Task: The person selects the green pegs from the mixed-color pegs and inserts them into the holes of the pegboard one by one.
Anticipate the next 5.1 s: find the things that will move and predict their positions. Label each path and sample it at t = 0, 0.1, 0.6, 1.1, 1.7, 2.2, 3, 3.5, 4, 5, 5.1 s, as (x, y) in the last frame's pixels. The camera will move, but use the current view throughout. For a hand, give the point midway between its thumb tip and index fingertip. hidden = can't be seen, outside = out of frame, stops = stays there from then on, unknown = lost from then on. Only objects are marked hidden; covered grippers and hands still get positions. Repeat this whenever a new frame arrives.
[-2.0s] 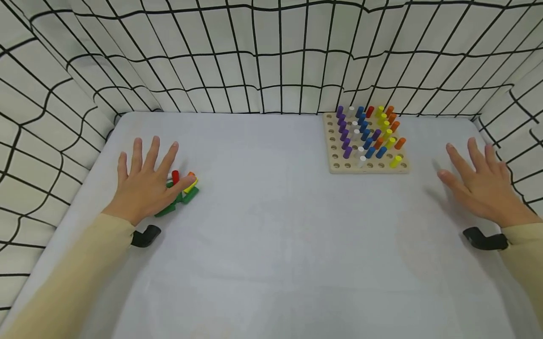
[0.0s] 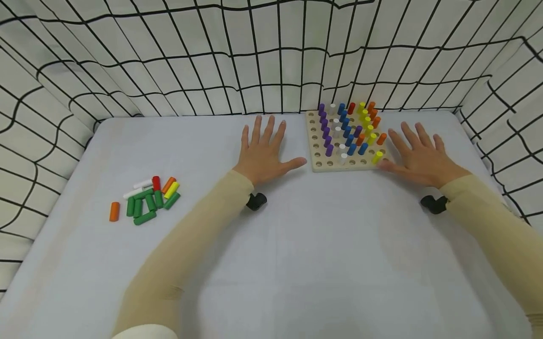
wooden pegboard with colored pegs: (347, 140) (347, 140) (347, 140) (347, 140) (346, 140) (346, 141) (344, 146) (340, 156) (334, 167) (319, 194) (317, 196)
left hand: (283, 142) (290, 143) (313, 149) stops
right hand: (372, 147) (370, 147) (364, 148) (362, 150) (361, 150) (362, 151) (358, 160) (354, 171) (350, 182) (338, 213) (337, 216)

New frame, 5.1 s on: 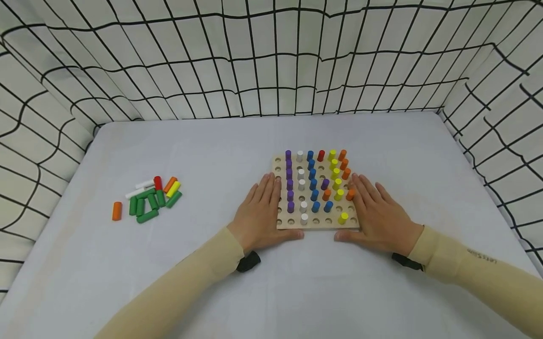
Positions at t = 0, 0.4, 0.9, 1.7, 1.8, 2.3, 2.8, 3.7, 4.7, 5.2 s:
wooden pegboard with colored pegs: (314, 191) (310, 199) (306, 207) (305, 205) stops
right hand: (333, 209) (328, 220) (326, 229) (325, 223) (324, 221) (325, 218) (325, 215) (332, 204) stops

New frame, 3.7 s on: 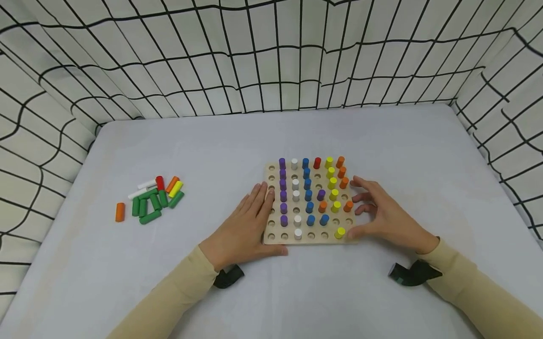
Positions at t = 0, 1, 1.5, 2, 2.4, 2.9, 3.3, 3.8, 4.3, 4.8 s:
left hand: (270, 221) (200, 176) (152, 166) (120, 168) (114, 173) (121, 183) (124, 188) (140, 205) (148, 217) (152, 219)

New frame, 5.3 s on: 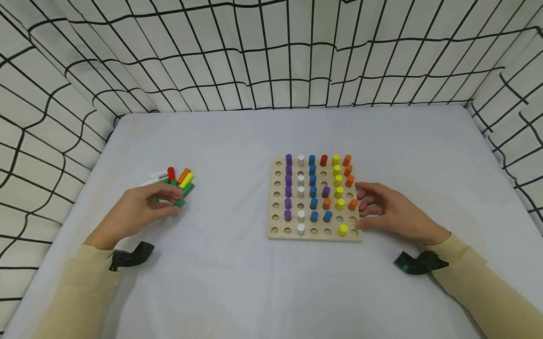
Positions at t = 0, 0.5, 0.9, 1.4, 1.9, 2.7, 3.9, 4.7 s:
green peg: (177, 203) (199, 201) (213, 200) (234, 191) (249, 185) (269, 159) (278, 155) (279, 158)
left hand: (172, 203) (193, 200) (208, 198) (229, 188) (244, 180) (262, 154) (269, 149) (271, 156)

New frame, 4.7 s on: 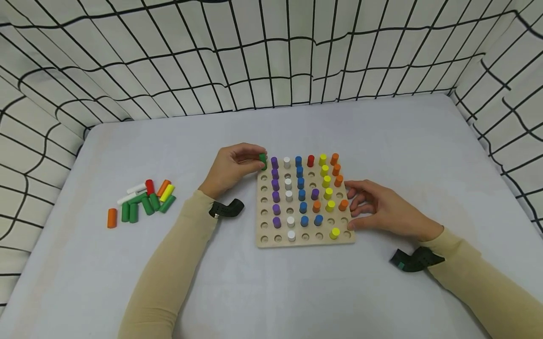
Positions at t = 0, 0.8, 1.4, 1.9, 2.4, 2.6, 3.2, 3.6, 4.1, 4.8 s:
left hand: (255, 159) (251, 156) (244, 152) (224, 157) (208, 174) (201, 177) (178, 183) (166, 184) (159, 184) (159, 197)

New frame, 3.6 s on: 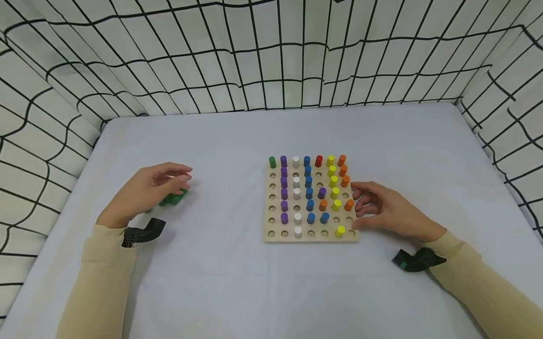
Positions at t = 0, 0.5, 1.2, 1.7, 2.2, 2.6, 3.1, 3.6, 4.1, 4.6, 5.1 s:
green peg: (180, 197) (180, 197) (180, 197) (181, 195) (182, 195) (183, 194) (190, 197) (195, 200) (202, 198) (213, 193) (222, 195)
left hand: (180, 177) (174, 177) (172, 190) (174, 194) (173, 194) (175, 195) (182, 198) (191, 202) (197, 198) (207, 196) (216, 194)

